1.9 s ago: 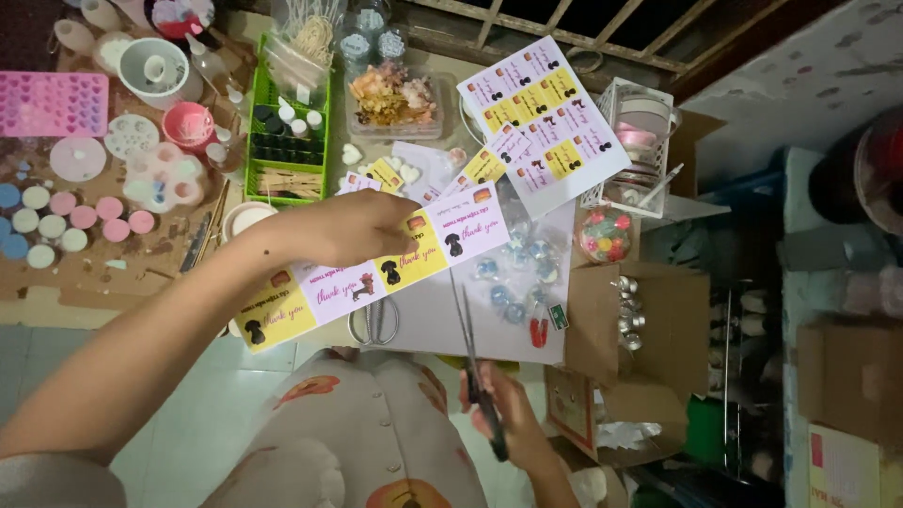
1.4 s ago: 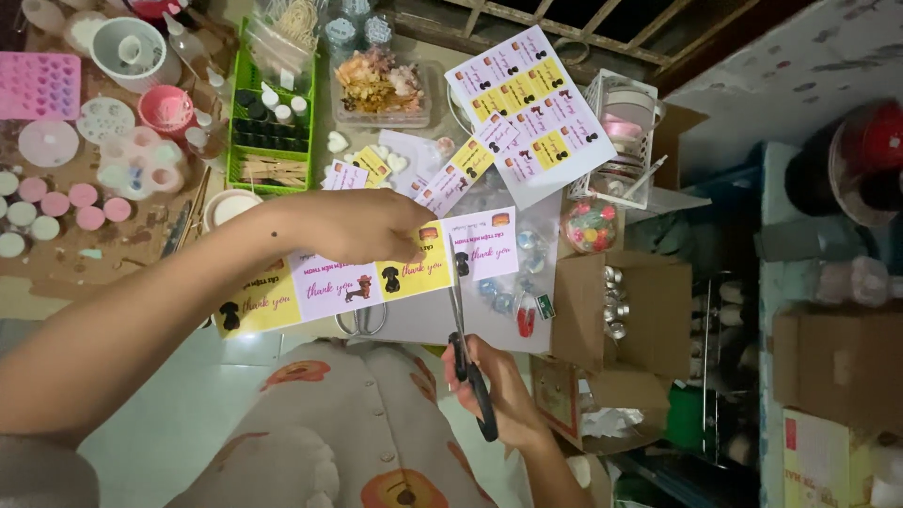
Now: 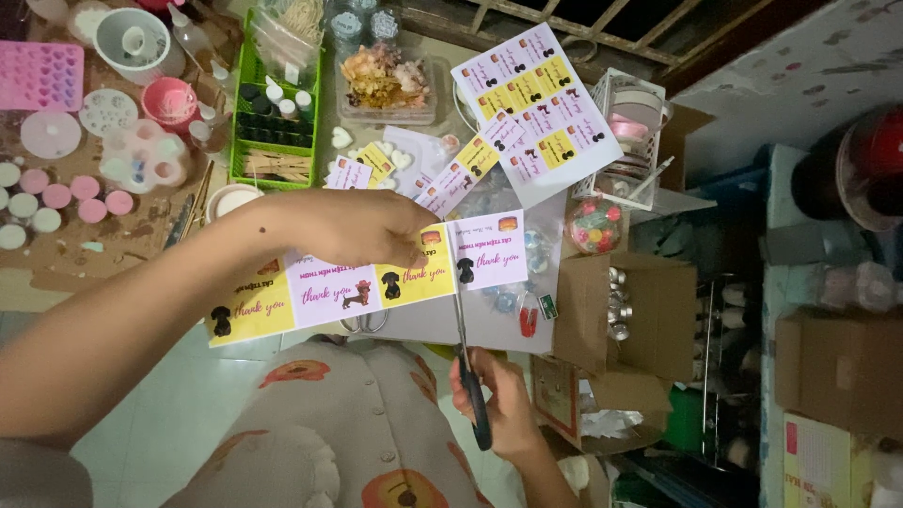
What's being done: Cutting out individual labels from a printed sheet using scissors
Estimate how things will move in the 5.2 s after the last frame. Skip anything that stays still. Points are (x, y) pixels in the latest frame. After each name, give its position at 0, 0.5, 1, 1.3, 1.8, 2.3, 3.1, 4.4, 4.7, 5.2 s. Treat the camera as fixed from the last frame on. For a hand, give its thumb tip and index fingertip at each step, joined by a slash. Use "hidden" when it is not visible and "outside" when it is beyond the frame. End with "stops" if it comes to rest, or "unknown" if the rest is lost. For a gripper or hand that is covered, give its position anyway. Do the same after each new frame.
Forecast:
black-handled scissors: (466, 361) (466, 361) (466, 363) (468, 365) (455, 368) (443, 373) (482, 293) (449, 354) stops
alternating yellow and pink label strip: (367, 282) (365, 285) (364, 288) (366, 289) (348, 295) (366, 303) (371, 336) (409, 271) stops
left hand: (413, 262)/(408, 263) (409, 266)/(407, 267) (411, 272)/(410, 275) (416, 273)/(403, 272) (410, 285)/(415, 288) (402, 300)/(409, 304) (428, 317)/(421, 320) (422, 261)/(415, 253) (422, 266)/(409, 259) (421, 267)/(415, 262)
right hand: (443, 393)/(450, 378) (448, 397)/(454, 382) (449, 402)/(454, 385) (453, 406)/(456, 387) (447, 395)/(450, 400) (433, 379)/(438, 395) (443, 326)/(461, 326) (443, 381)/(433, 383) stops

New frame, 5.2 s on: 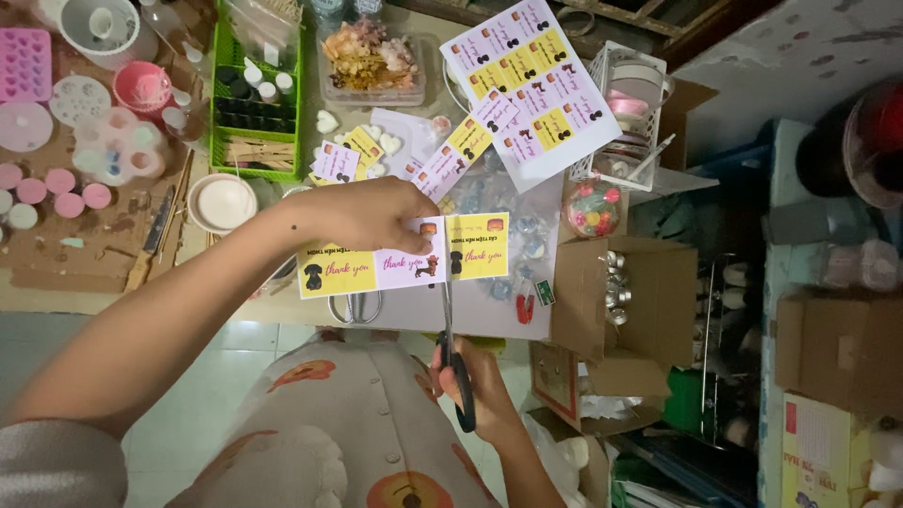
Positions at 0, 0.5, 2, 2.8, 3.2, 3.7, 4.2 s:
black-handled scissors: (450, 341) (451, 343) (448, 349) (434, 345) (459, 313) (521, 257) (549, 257)
alternating yellow and pink label strip: (404, 258) (403, 258) (385, 263) (389, 277) (384, 284) (421, 276) (437, 268)
left hand: (416, 250)/(410, 245) (413, 250)/(413, 248) (411, 254)/(413, 254) (421, 277)/(417, 282) (415, 278)/(416, 279) (441, 267)/(460, 238) (420, 260)/(462, 257)
right hand: (436, 370)/(432, 371) (436, 371)/(433, 371) (433, 375)/(435, 375) (430, 355)/(424, 363) (436, 335)/(439, 334) (472, 283)/(494, 286) (502, 275)/(517, 287)

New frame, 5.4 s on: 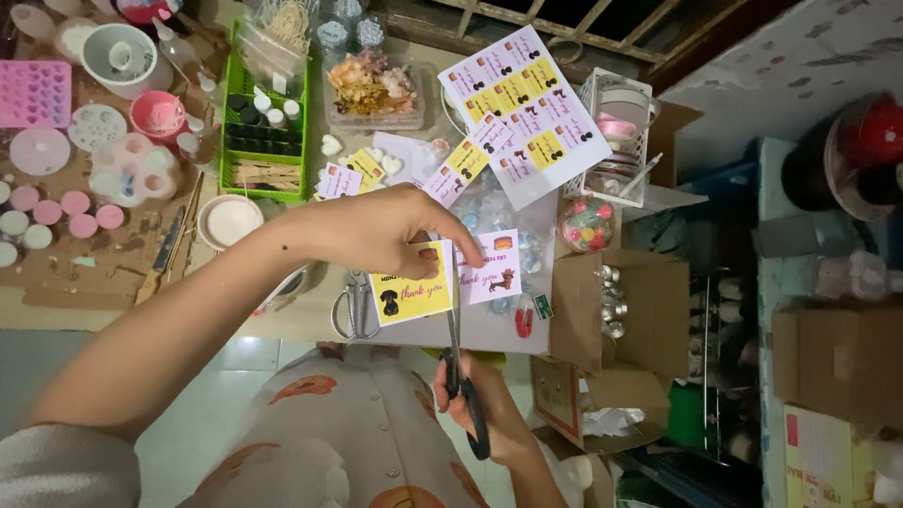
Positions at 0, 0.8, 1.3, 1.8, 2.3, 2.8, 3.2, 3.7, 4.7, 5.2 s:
black-handled scissors: (457, 364) (457, 367) (457, 369) (458, 372) (461, 375) (477, 328) stops
alternating yellow and pink label strip: (443, 278) (444, 281) (440, 284) (426, 287) (394, 279) (337, 289) (319, 306) (283, 299) (333, 230) (355, 204)
pink label with black dog: hidden hidden hidden hidden hidden (455, 280) (455, 274) (430, 264) (374, 146) hidden
yellow label with black dog: (437, 299) (437, 299) (437, 299) (437, 299) (437, 299) (437, 299) (435, 293) (427, 288) (376, 207) hidden
pink label with brown dachshund: hidden hidden hidden (484, 271) (459, 239) (361, 230) (332, 246) (281, 239) (333, 195) (360, 174)
left hand: (415, 271)/(469, 274) (411, 272)/(469, 275) (408, 276)/(467, 277) (411, 279)/(471, 274) (399, 260)/(450, 244) (339, 276)/(353, 232) (319, 291)/(326, 251) (278, 282)/(275, 244) (321, 205)/(318, 163) (345, 171)/(352, 158)
right hand: (454, 391)/(437, 388) (443, 401)/(446, 395) (440, 403)/(445, 399) (441, 406)/(445, 405) (451, 407)/(458, 417) (474, 355)/(490, 354) (420, 307)/(461, 286) (422, 303)/(444, 287) (363, 218)/(377, 208) (446, 195)/(465, 199)

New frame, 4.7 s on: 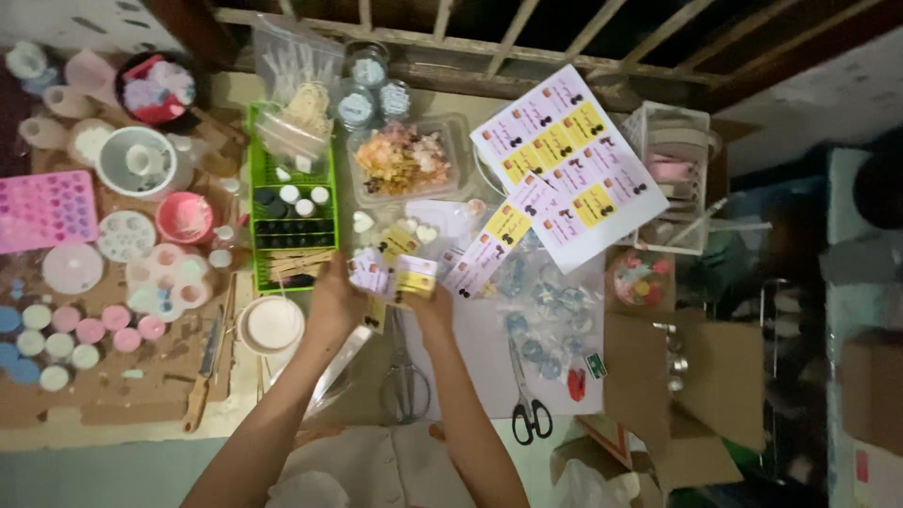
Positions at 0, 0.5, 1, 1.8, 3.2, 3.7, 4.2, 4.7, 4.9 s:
black-handled scissors: (523, 395) (523, 395) (523, 395) (525, 398) outside outside outside stops
alternating yellow and pink label strip: (370, 299) (392, 274) (372, 276) stops
mostly pink label strip: (497, 236) (497, 236) (462, 304) (283, 387) outside outside outside stops
pink label with brown dachshund: (368, 272) (396, 253) (381, 254) (381, 254) hidden hidden hidden hidden hidden
left hand: (357, 294)/(351, 250) (381, 264)/(388, 249) (442, 273)/(447, 271) (250, 319)/(286, 289) (466, 449)/(443, 452) (472, 463)/(448, 461) (468, 465)/(454, 467) (474, 469)/(464, 467) (474, 469)/(467, 468)
right hand: (402, 299)/(415, 282) (486, 250)/(506, 252) (452, 327)/(457, 342) (532, 419)/(542, 408) outside outside outside outside outside

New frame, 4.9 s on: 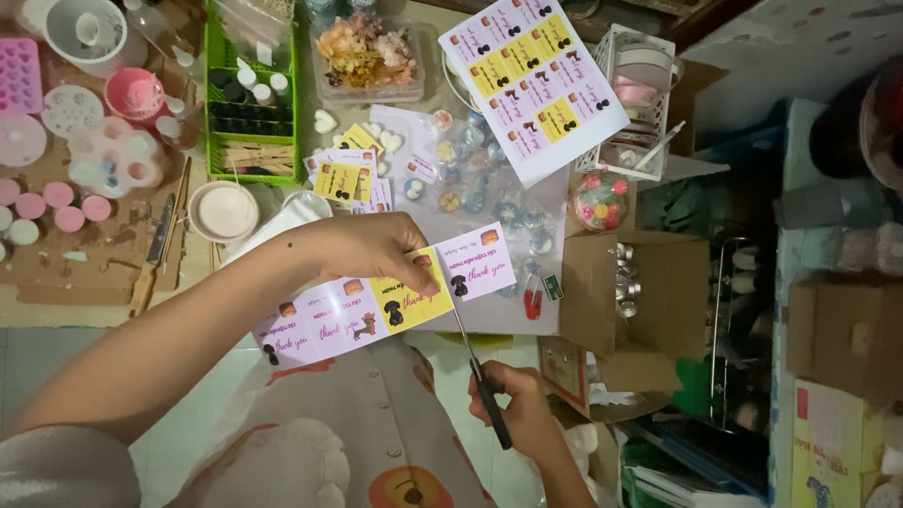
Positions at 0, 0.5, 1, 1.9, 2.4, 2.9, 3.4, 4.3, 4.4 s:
black-handled scissors: (473, 361) (472, 361) (471, 365) (435, 312) (406, 257) (404, 249) (402, 245) (443, 319) (435, 348)
mostly pink label strip: (384, 298) (381, 301) (355, 311) (327, 277) (314, 234) (315, 226) (315, 225) (327, 221) (330, 222)
left hand: (425, 290)/(419, 294) (428, 293)/(415, 295) (426, 295)/(423, 296) (385, 251)/(377, 248) (360, 219)/(363, 221) (370, 209)/(354, 210) (366, 213)/(358, 212) (327, 216)/(371, 184) (334, 216)/(373, 185)
right hand: (466, 408)/(472, 396) (466, 410)/(473, 400) (457, 400)/(470, 402) (428, 337)/(448, 350) (404, 279)/(413, 289) (404, 269)/(412, 285) (404, 266)/(410, 282) (447, 332)/(439, 345) (422, 378)/(433, 374)

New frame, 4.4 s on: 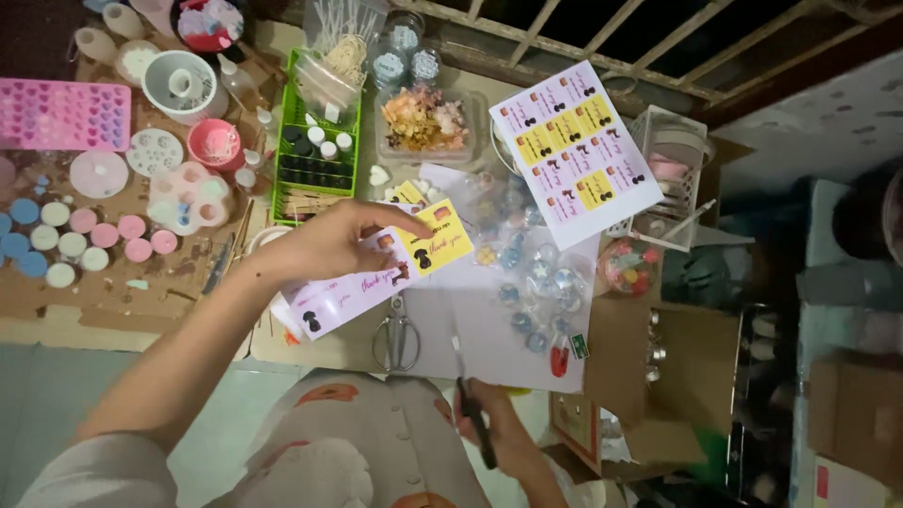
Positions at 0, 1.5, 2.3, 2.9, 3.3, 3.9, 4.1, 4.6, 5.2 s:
black-handled scissors: (466, 395) (460, 399) (461, 400) (466, 377) (492, 301) (497, 378) (466, 396) stops
mostly pink label strip: (381, 270) (396, 325) (368, 332) (366, 259) (390, 309) (433, 266) (455, 296) (462, 313) (460, 314)
yellow label with black dog: hidden hidden (471, 299) (416, 235) (394, 217) hidden hidden hidden hidden
left hand: (385, 264)/(423, 239) (406, 324)/(465, 297) (406, 326)/(465, 296) (389, 252)/(407, 224) (434, 301)/(460, 253) (402, 269)/(454, 243) (425, 298)/(482, 276) (433, 316)/(495, 296) (428, 315)/(492, 295)
right hand: (450, 422)/(457, 418) (448, 443)/(453, 428) (460, 418)/(449, 430) (466, 399)/(456, 403) (439, 317)/(458, 320) (488, 407)/(471, 400) (452, 446)/(449, 421) stops

